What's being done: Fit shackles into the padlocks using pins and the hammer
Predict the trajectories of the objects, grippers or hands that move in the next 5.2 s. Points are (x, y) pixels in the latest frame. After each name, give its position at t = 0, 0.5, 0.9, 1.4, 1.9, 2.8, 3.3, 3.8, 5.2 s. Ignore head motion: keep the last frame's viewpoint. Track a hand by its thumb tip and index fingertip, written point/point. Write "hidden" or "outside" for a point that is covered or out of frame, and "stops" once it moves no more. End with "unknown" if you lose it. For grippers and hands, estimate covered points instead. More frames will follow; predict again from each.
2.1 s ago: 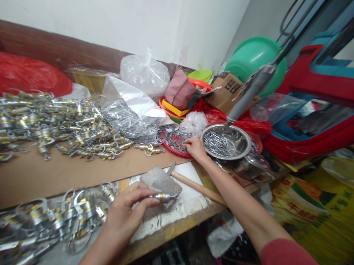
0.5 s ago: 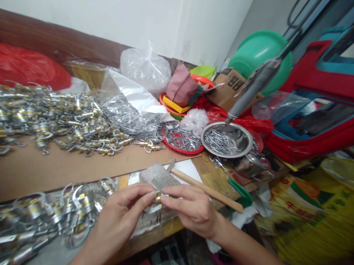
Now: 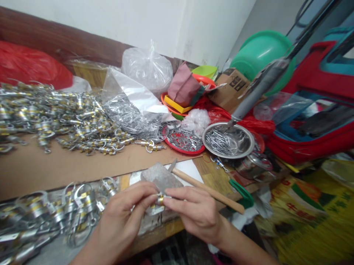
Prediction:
wooden-handled hammer: (205, 188) (205, 188) (205, 188) (205, 188) (205, 188) (209, 178) (201, 201) (200, 181) (213, 187)
left hand: (156, 197)/(162, 201) (161, 193)/(152, 172) (161, 193)/(150, 174) stops
right hand: (177, 205)/(162, 204) (183, 152)/(178, 151) (179, 144)/(180, 141) (167, 187)/(158, 191) (156, 190)/(153, 192) (205, 181)/(200, 169) (198, 198)/(183, 183) (190, 174)/(186, 171) (169, 148)/(168, 141)

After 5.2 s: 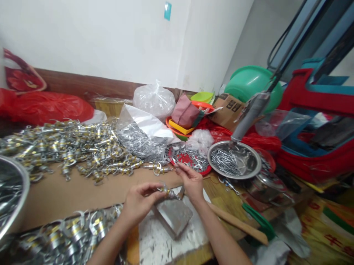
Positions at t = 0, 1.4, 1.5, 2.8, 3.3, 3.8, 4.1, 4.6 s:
silver and brass padlock: (168, 193) (163, 189) (163, 189) (167, 233) (166, 228) stops
left hand: (164, 193)/(164, 188) (157, 186)/(159, 187) (158, 186)/(160, 188) (167, 218)/(169, 227) (167, 221)/(154, 198) (169, 221)/(157, 195) (167, 219)/(152, 194) (166, 220)/(152, 195)
right hand: (176, 172)/(175, 165) (171, 192)/(165, 188) (174, 191)/(164, 190) (179, 235)/(167, 227) (190, 179)/(185, 179) (192, 162)/(190, 160) (178, 199)/(177, 199) (172, 219)/(171, 224)

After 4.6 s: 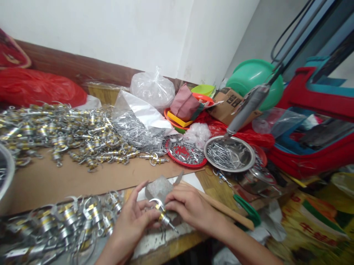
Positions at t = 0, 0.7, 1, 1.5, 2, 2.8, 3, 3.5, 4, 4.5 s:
wooden-handled hammer: (213, 202) (213, 202) (212, 201) (213, 216) (207, 198) (208, 202) stops
silver and brass padlock: (163, 214) (163, 215) (162, 213) (162, 214) (165, 201) (167, 198) (168, 201) (168, 205) (169, 205) (163, 215)
left hand: (162, 205)/(148, 182) (162, 206)/(148, 183) (162, 206)/(148, 183) (162, 207)/(147, 182) (161, 194)/(161, 196) (162, 196)/(162, 190) (165, 200)/(163, 184) (162, 204)/(163, 203) (166, 211)/(171, 212) (170, 218)/(157, 188)
right hand: (167, 205)/(166, 209) (182, 184)/(179, 182) (201, 197)/(198, 191) (209, 218)/(190, 201) (191, 185)/(187, 183) (184, 158)/(182, 160) (173, 191)/(167, 193) (173, 215)/(171, 203) (183, 214)/(169, 216) (170, 210)/(169, 213)

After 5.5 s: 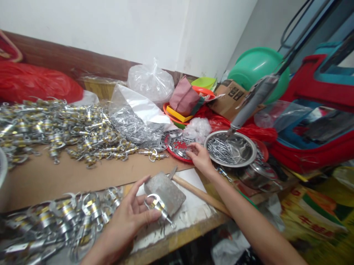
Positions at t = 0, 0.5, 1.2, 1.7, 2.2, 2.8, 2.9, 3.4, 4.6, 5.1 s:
wooden-handled hammer: (201, 194) (201, 194) (201, 194) (201, 194) (211, 199) (202, 203) (203, 194) stops
left hand: (163, 209)/(149, 178) (162, 209)/(152, 179) (162, 209)/(154, 180) (162, 210)/(153, 180) (162, 210)/(152, 180) (162, 208)/(156, 190) (158, 204)/(157, 202) (149, 202)/(153, 201) (155, 212)/(152, 186) (155, 207)/(158, 204)
right hand: (185, 154)/(185, 150) (170, 211)/(161, 213) (173, 217)/(159, 211) (178, 207)/(164, 204) (203, 200)/(197, 187) (198, 203)/(189, 186) (195, 194)/(189, 181) (180, 151)/(181, 148) (167, 205)/(165, 202) (173, 228)/(157, 223)

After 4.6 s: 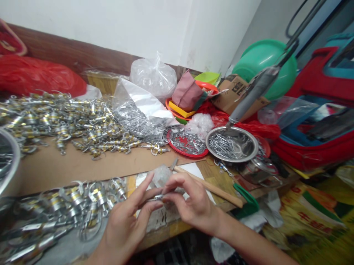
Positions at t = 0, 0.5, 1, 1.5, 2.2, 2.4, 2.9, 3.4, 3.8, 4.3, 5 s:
wooden-handled hammer: (206, 185) (206, 185) (206, 185) (206, 185) (206, 185) (206, 185) (206, 185) (203, 187) (210, 192) (210, 201) (204, 187)
left hand: (157, 200)/(154, 176) (157, 194)/(160, 192) (161, 197)/(155, 179) (164, 194)/(155, 173) (161, 194)/(151, 171) (161, 194)/(151, 171) (162, 194)/(152, 171) (160, 194)/(156, 172) (161, 195)/(162, 179) (160, 195)/(152, 171) (99, 165)/(98, 156)
right hand: (169, 193)/(167, 190) (174, 213)/(160, 208) (165, 208)/(160, 204) (184, 147)/(185, 143) (167, 188)/(166, 192) (159, 189)/(155, 189) (155, 191)/(151, 190) (194, 184)/(191, 178) (206, 196)/(195, 181) (208, 205)/(188, 191) (186, 170)/(183, 166)

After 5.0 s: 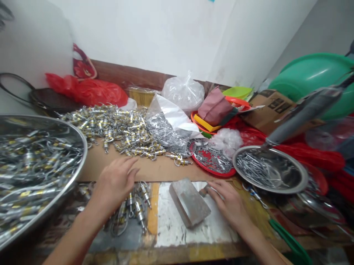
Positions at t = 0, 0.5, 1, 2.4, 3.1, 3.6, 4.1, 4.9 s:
wooden-handled hammer: (235, 213) (248, 220) stops
silver and brass padlock: hidden hidden (135, 157) (193, 217) (190, 212) (186, 216) stops
left hand: (134, 167)/(134, 159) (136, 164)/(136, 158) (134, 157)/(132, 152) (183, 212)/(189, 211) (185, 207)/(188, 214) (189, 218)/(180, 191) (187, 206)/(177, 183) (183, 208)/(174, 186)
right hand: (211, 188)/(206, 183) (206, 160)/(205, 156) (212, 161)/(208, 160) (193, 224)/(190, 214) (202, 231)/(188, 222) (194, 222)/(188, 220) (217, 164)/(210, 155) (192, 211)/(184, 215)

